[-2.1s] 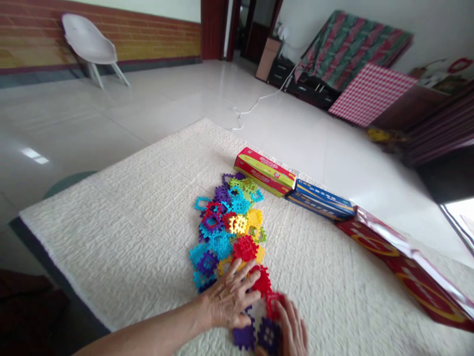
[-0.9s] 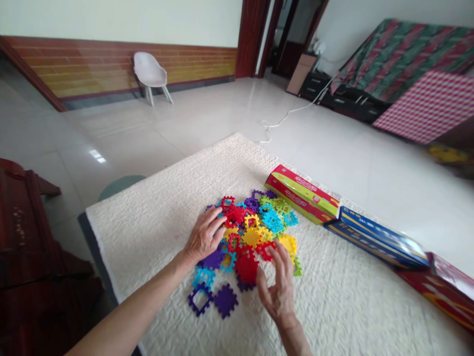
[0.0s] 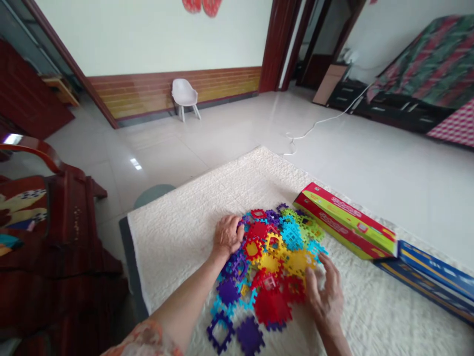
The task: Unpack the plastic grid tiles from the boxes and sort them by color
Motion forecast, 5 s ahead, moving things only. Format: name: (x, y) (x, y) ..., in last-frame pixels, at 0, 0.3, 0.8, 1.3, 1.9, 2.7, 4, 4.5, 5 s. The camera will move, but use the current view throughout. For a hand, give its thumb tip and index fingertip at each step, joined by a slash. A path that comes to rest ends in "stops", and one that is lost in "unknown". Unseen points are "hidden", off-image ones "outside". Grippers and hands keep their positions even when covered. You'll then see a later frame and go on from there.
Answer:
pile of colorful plastic grid tiles: (268, 267) (266, 264) (266, 261) (265, 257) (262, 265) (257, 257) (261, 239) (258, 244) (256, 247)
right hand: (307, 267)/(316, 253) (305, 246)/(313, 237) (308, 238)/(313, 232) (301, 231)/(302, 225) (309, 281)/(317, 264) (268, 265)/(273, 249) (242, 284)/(232, 271) (289, 237)/(292, 226) (295, 258)/(305, 244)

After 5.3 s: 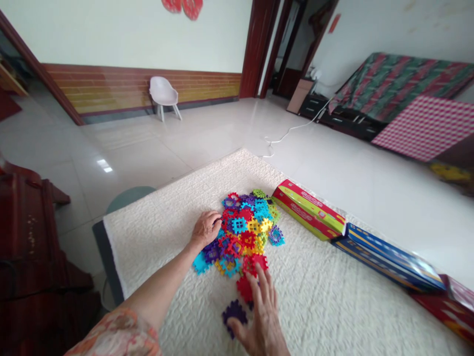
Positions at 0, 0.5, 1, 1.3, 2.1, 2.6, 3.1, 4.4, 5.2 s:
pile of colorful plastic grid tiles: (241, 237) (240, 234) (237, 236) (250, 233) (244, 242) (245, 244) (249, 244) (243, 245) (243, 244)
left hand: (219, 221)/(222, 219) (219, 221)/(223, 218) (241, 200)/(243, 204) (274, 199)/(270, 194) (257, 197)/(255, 195) (263, 203)/(263, 201) (277, 219)/(280, 215) (242, 204)/(244, 200) (241, 204)/(243, 199)
right hand: (237, 310)/(249, 273) (235, 286)/(237, 262) (293, 257)/(298, 249) (291, 258)/(297, 250) (294, 259)/(299, 249) (292, 260)/(298, 250) (294, 258)/(300, 248) (288, 258)/(296, 246) (288, 259)/(295, 245)

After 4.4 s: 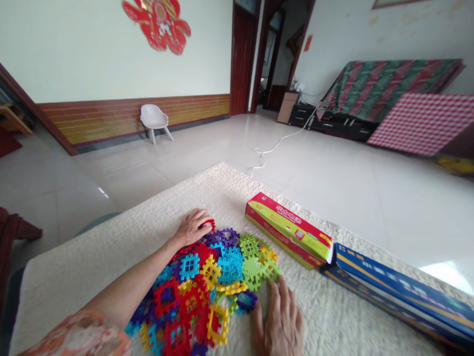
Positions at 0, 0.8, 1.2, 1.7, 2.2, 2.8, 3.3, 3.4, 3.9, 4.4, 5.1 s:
pile of colorful plastic grid tiles: (204, 284) (204, 282) (204, 282) (204, 282) (204, 283) (208, 295) (209, 313) (209, 316) (223, 313) (240, 332) (240, 304)
left hand: (209, 226)/(213, 220) (209, 226)/(212, 220) (209, 226)/(212, 221) (210, 226)/(213, 221) (211, 227)/(214, 221) (224, 242)/(223, 247) (222, 252)/(222, 259) (203, 245)/(204, 249) (198, 272)/(201, 257) (209, 283)/(217, 268) (172, 285)/(181, 270)
right hand: (259, 301)/(270, 280) (259, 302)/(269, 280) (262, 301)/(270, 282) (268, 303)/(273, 282) (263, 299)/(270, 279) (262, 303)/(266, 290) (269, 285)/(259, 274) (243, 258)/(239, 246) (240, 256)/(242, 244) (267, 298)/(267, 282) (197, 340)/(190, 302)

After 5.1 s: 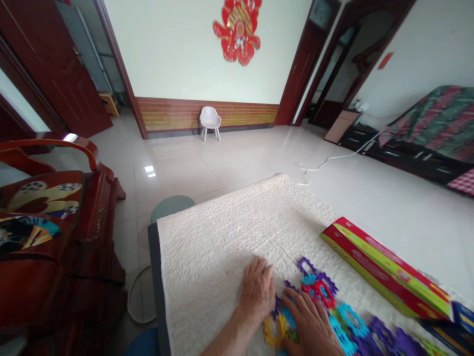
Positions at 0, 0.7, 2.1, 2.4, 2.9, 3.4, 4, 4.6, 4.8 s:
pile of colorful plastic grid tiles: (330, 321) outside outside outside outside outside (386, 342) outside outside
left hand: (268, 279)/(274, 268) (272, 253)/(278, 252) (300, 328)/(311, 324) (298, 326)/(310, 322) (298, 324)/(308, 321) (295, 272)/(305, 269) (315, 266)/(324, 266) (312, 266)/(323, 266) (315, 269)/(326, 269)
right hand: (294, 337)/(279, 300) (263, 317)/(261, 297) outside outside outside (286, 338)/(289, 312) (334, 282)/(332, 273) (327, 280)/(324, 275) (328, 280)/(325, 275)

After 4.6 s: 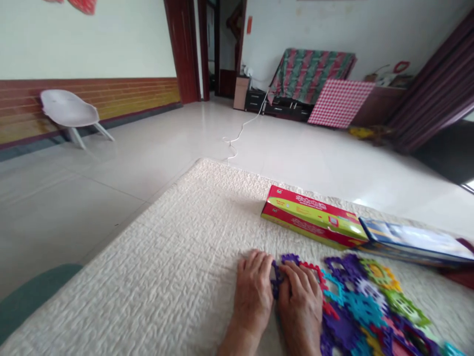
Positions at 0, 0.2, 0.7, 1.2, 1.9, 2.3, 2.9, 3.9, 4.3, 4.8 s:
pile of colorful plastic grid tiles: (359, 309) (366, 314) (381, 323) (381, 323) outside (373, 346) (366, 331) (361, 326) (358, 299) (358, 299)
left hand: (266, 269)/(275, 258) (270, 271)/(279, 261) (250, 255)/(256, 243) (249, 253)/(258, 247) (305, 287)/(308, 272) (326, 276)/(325, 258) (333, 286)/(333, 269) (333, 283)/(333, 267) (335, 283)/(334, 267) (339, 289)/(339, 270)
right hand: (286, 277)/(280, 266) (286, 275)/(281, 266) (272, 279)/(261, 265) (275, 282)/(265, 269) outside outside (468, 310)/(441, 294) (421, 300)/(403, 284) (417, 298)/(401, 282) (430, 300)/(406, 287)

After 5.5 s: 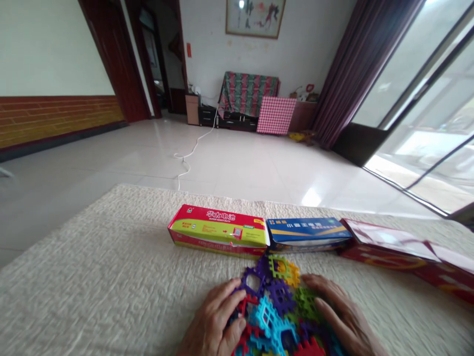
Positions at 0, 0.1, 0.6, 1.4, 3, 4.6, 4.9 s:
pile of colorful plastic grid tiles: (276, 314) (276, 314) (276, 314) (276, 314) outside outside outside
left hand: (241, 322)/(246, 292) (241, 323)/(246, 292) (243, 325)/(246, 292) (244, 327)/(245, 295) (227, 300)/(236, 284) outside/(216, 354) outside/(219, 355)
right hand: (317, 302)/(305, 284) (316, 302)/(305, 283) (316, 307)/(305, 285) (314, 304)/(303, 286) (234, 313)/(230, 293) outside outside

